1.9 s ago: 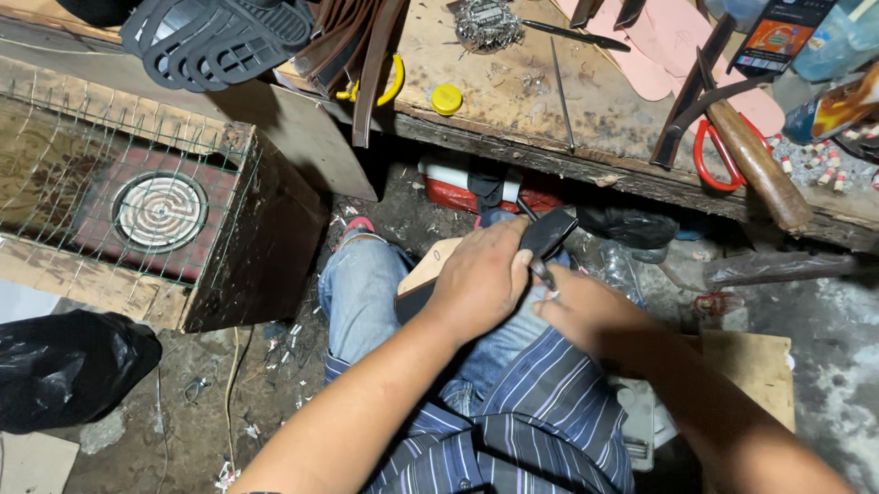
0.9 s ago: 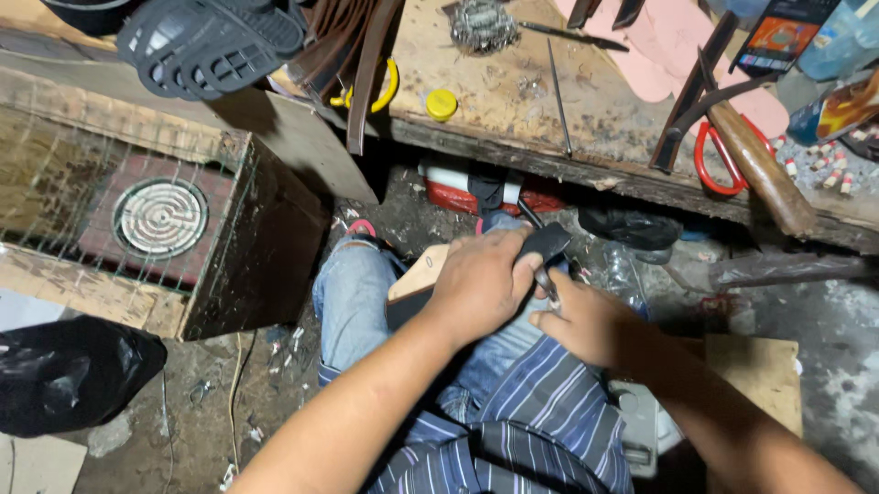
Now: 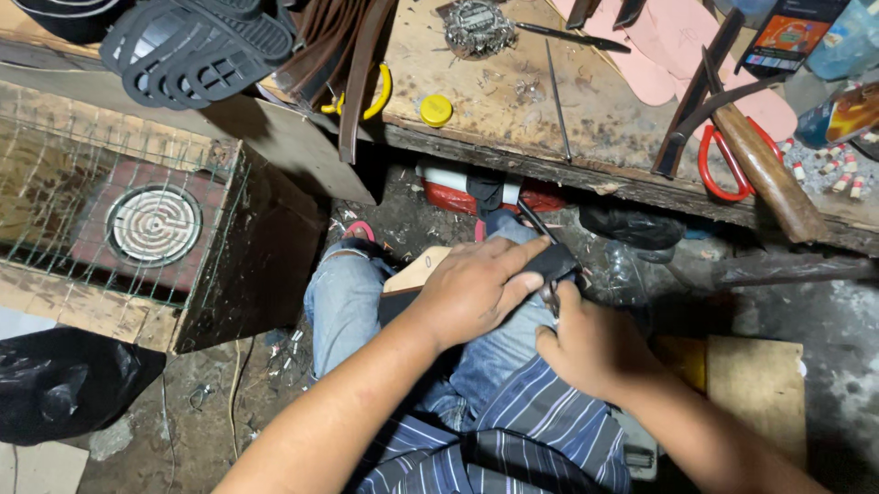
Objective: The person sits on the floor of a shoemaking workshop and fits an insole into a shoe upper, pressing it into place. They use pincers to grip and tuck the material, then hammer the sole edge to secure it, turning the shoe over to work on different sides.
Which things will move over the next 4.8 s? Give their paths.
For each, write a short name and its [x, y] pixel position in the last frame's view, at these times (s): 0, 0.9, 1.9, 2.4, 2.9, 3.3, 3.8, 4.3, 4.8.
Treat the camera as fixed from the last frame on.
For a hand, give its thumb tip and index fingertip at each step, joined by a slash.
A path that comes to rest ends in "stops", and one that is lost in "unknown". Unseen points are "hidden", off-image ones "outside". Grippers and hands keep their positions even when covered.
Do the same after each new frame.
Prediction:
metal pincers: [566, 318] [575, 318] [588, 329] [596, 326] [595, 320] [572, 310] [594, 330] [608, 336] [602, 329]
left hand: [531, 283]/[538, 243] [544, 270]/[536, 245] [551, 287]/[548, 250] [557, 288]/[541, 268] [556, 288]/[544, 265] [556, 260]/[547, 238] [567, 290]/[558, 253] [572, 310]/[566, 260] [560, 294]/[557, 261]
right hand: [544, 330]/[563, 301] [561, 315]/[572, 300] [588, 343]/[590, 325] [579, 328]/[584, 298] [576, 316]/[579, 295] [551, 295]/[566, 284] [576, 322]/[589, 311] [587, 341]/[594, 321] [583, 335]/[579, 301]

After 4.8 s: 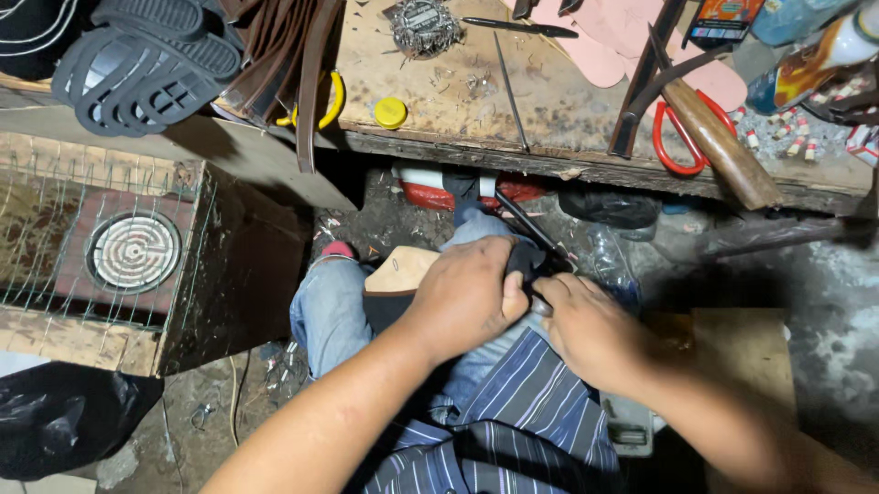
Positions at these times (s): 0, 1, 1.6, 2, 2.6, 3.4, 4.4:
black shoe upper on wooden last with pink insole: [448, 285] [439, 283] [433, 281] [435, 277] [432, 279] [437, 265] [439, 266]
metal pincers: [566, 313] [553, 311] [539, 290] [539, 308] [531, 298] [518, 301] [509, 316]
left hand: [516, 283]/[513, 251] [504, 290]/[503, 254] [484, 282]/[486, 244] [490, 285]/[492, 251] [475, 277]/[480, 241] [471, 259]/[481, 232] [480, 259]/[487, 235]
right hand: [548, 321]/[542, 287] [552, 300]/[560, 301] [513, 312]/[514, 285] [538, 291]/[542, 287] [503, 314]/[504, 292] [490, 301]/[511, 290] [470, 309]/[485, 316]

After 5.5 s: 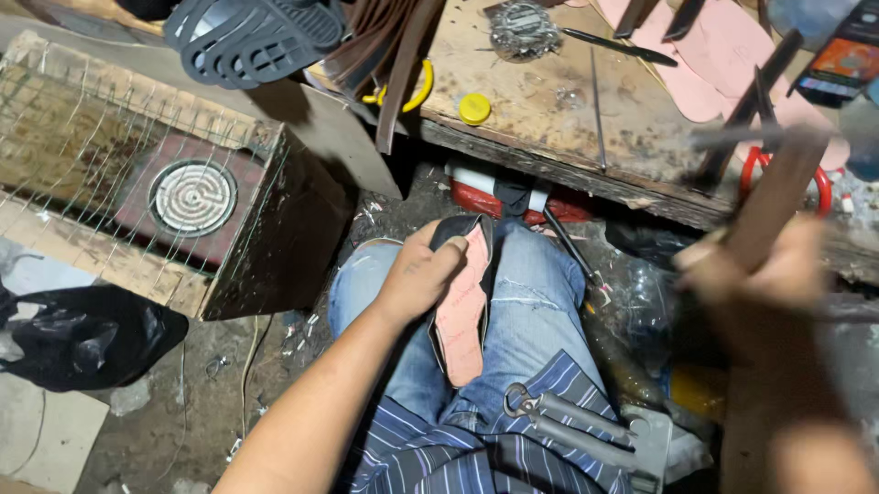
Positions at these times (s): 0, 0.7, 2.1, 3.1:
black shoe upper on wooden last with pink insole: [460, 298] [457, 301] [443, 323] [402, 304]
wooden-handled hammer: [764, 209] [505, 285] [537, 271] [658, 161]
left hand: [467, 243]/[476, 239] [469, 259]/[475, 228] [394, 199]/[460, 230] [389, 248]/[393, 215]
right hand: [692, 244]/[711, 229] [499, 304]/[507, 267] [519, 333]/[540, 335] [653, 198]/[689, 162]

